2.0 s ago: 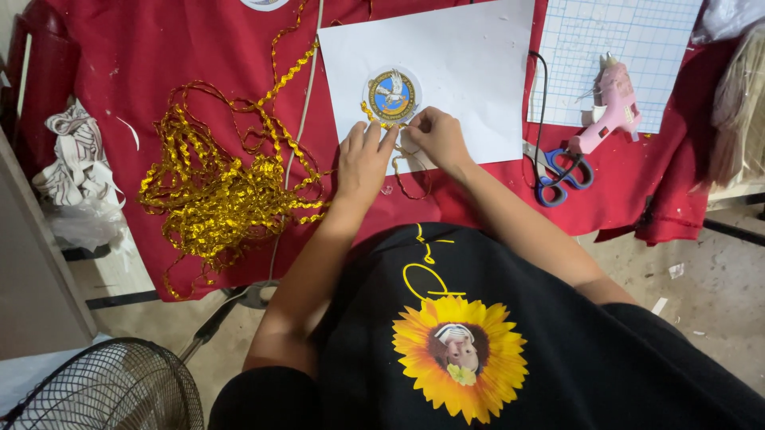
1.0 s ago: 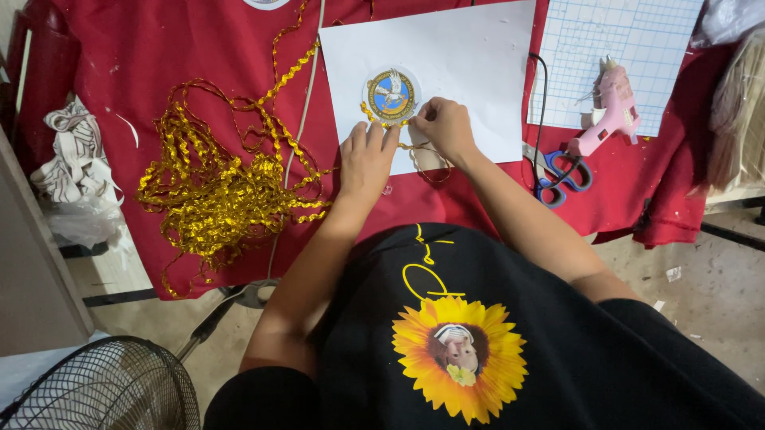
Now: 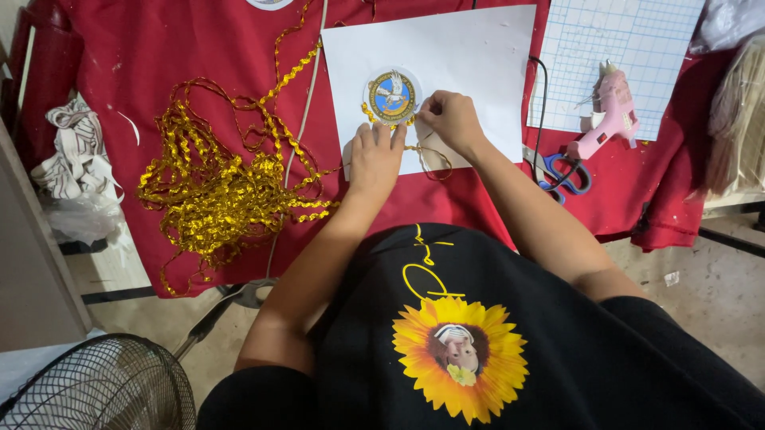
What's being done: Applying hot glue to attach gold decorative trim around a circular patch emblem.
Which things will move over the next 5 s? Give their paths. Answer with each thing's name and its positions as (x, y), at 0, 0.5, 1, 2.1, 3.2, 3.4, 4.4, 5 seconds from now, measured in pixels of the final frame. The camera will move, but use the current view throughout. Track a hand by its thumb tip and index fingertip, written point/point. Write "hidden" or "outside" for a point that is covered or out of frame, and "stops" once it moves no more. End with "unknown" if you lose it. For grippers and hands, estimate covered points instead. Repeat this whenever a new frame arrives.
left hand: (390, 146)/(401, 123) (395, 142)/(407, 118) (396, 142)/(406, 118) (400, 140)/(409, 115) (400, 141)/(409, 113) (400, 141)/(411, 113) (364, 137)/(365, 132) (389, 169)/(388, 163)
right hand: (423, 114)/(427, 112) (420, 112)/(427, 110) (428, 108)/(428, 103) (427, 109)/(430, 100) (424, 98)/(427, 84) (422, 102)/(428, 86) (439, 99)/(439, 97) (410, 167)/(406, 156)

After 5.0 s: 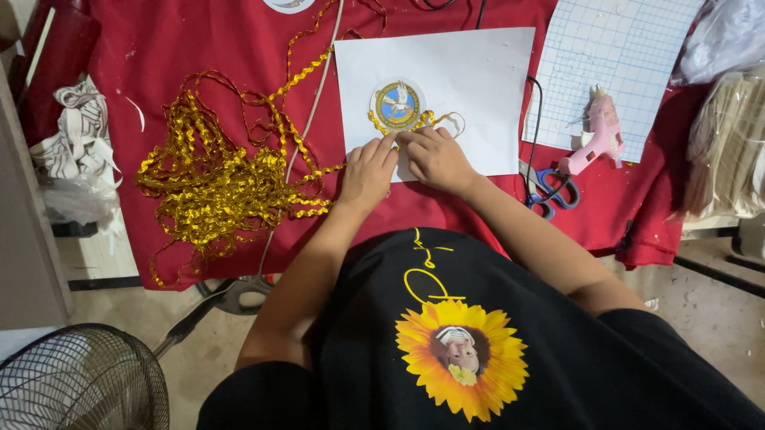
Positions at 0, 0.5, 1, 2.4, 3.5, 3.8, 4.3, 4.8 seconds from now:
round blue and gold emblem patch: (397, 105) (403, 106) (414, 112) (440, 88) stops
gold wavy decorative trim: (409, 129) (398, 137) (411, 143) (411, 132) (422, 129) (429, 126) (434, 123) (412, 129)
pink hot glue gun: (600, 130) (600, 130) (600, 130) (600, 130) (630, 108) (671, 95) (704, 85) (679, 116)
left hand: (392, 162)/(391, 157) (369, 128)/(362, 115) (388, 97)/(382, 83) (419, 140)/(404, 136) (414, 112)/(415, 100) (420, 111)/(420, 98) (427, 106)/(426, 94) (402, 114)/(400, 104)
right hand: (412, 162)/(409, 150) (419, 141)/(410, 141) (437, 144)/(435, 147) (468, 146)/(471, 144) (611, 130)/(607, 132) (647, 120)/(669, 109) (671, 98)/(683, 95) (646, 139)/(646, 122)

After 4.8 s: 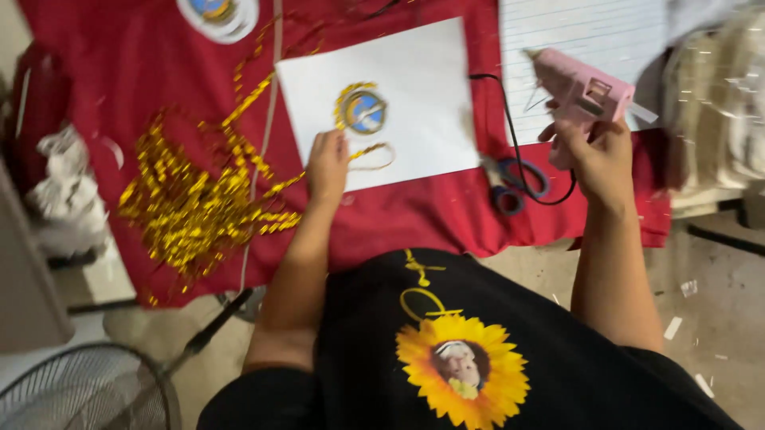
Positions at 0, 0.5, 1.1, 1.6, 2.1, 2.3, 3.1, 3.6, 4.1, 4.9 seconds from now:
gold wavy decorative trim: (357, 153) (373, 148) (377, 152) stops
pink hot glue gun: (585, 93) (418, 123) (415, 127) (406, 130) (403, 130) (402, 130) (405, 130) (410, 130) (420, 128) (428, 124)
left hand: (344, 142)/(340, 134) (359, 137)/(356, 129) (369, 144)/(370, 138) (369, 143)/(368, 138) stops
right hand: (561, 122)/(561, 103) (428, 129)/(421, 128) (425, 137)/(425, 134) (417, 140)/(419, 138) (412, 140)/(418, 141) (411, 140)/(416, 142) (416, 140)/(421, 144) (419, 140)/(424, 141) (429, 138)/(434, 139) (438, 133)/(442, 136)

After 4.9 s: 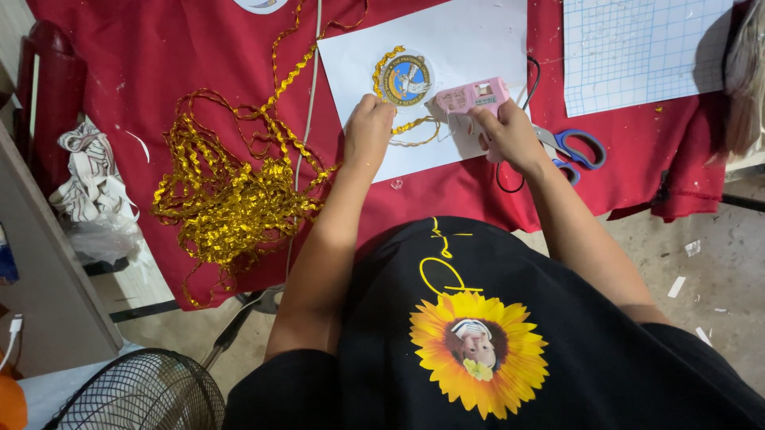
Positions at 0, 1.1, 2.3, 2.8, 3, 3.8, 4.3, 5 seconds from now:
pink hot glue gun: (476, 99) (485, 87) (642, 79) (624, 77) stops
left hand: (393, 113)/(391, 110) (392, 112)/(390, 109) (398, 122)/(398, 113) (391, 129)/(383, 121) (392, 135)/(383, 126) (387, 140)/(388, 129) (387, 143)/(390, 122) (391, 137)/(394, 121)
right hand: (476, 109)/(477, 113) (482, 95)/(480, 99) (652, 78)/(628, 85) (507, 121)/(502, 111) (431, 116)/(432, 117) (399, 137)/(410, 140) (413, 123)/(415, 132) (415, 115)/(417, 124)

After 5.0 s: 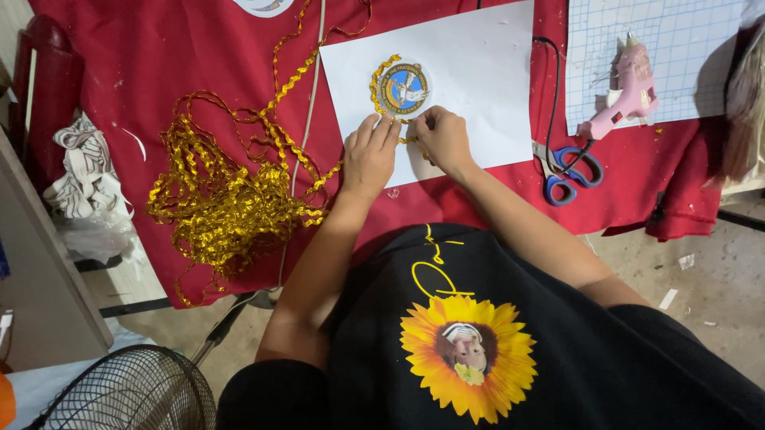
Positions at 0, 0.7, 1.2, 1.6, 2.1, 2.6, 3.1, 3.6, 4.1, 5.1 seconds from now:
left hand: (393, 137)/(396, 121) (392, 136)/(395, 118) (393, 137)/(400, 117) (392, 137)/(398, 117) (394, 136)/(398, 117) (398, 135)/(404, 112) (399, 135)/(404, 110) (401, 132)/(408, 107) (401, 134)/(407, 107) (404, 131)/(413, 103)
right hand: (418, 116)/(419, 125) (420, 113)/(423, 114) (417, 112)/(425, 116) (423, 115)/(426, 111) (419, 108)/(427, 108) (428, 113)/(428, 108) (425, 101)/(431, 99) (432, 106)/(431, 100) (426, 96)/(431, 91) (427, 91)/(428, 84)

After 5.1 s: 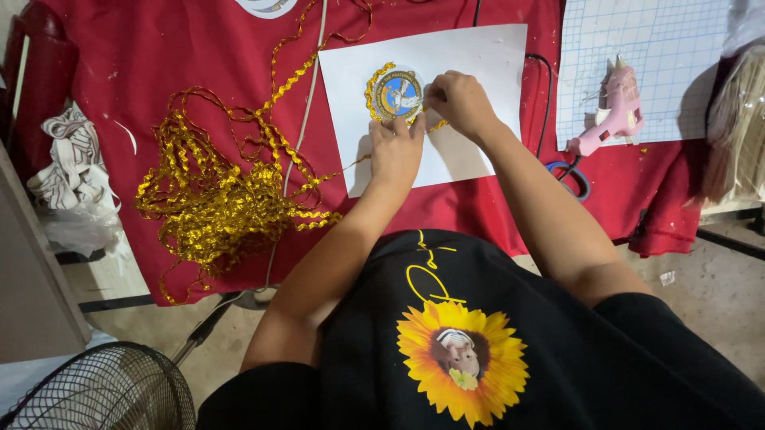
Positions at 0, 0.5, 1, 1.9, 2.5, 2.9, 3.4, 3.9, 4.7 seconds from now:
round blue and gold emblem patch: (397, 94) (396, 94) (397, 94) (405, 91) (392, 73) (399, 86) (397, 86) (369, 70) (384, 87)
gold wavy decorative trim: (410, 118) (409, 116) (410, 119) (412, 119) (410, 100) (408, 118) (408, 116) (389, 98) (403, 111)
plain white paper sheet: (426, 107) (426, 107) (426, 107) (426, 107) (431, 64) (436, 76) (436, 76) (407, 73) (421, 98)
left hand: (407, 139)/(417, 112) (405, 136)/(417, 108) (397, 140)/(401, 115) (378, 103)/(367, 94) (373, 99)/(364, 95) (377, 114)/(368, 110) (377, 115)/(369, 112) (346, 91)/(339, 82) (360, 102)/(357, 94)
right hand: (432, 102)/(433, 94) (431, 99)/(435, 94) (429, 103)/(434, 95) (453, 99)/(445, 102) (442, 115)/(436, 113) (415, 112)/(417, 117) (424, 116)/(419, 117) (484, 105)/(480, 120) (418, 119)/(411, 128)

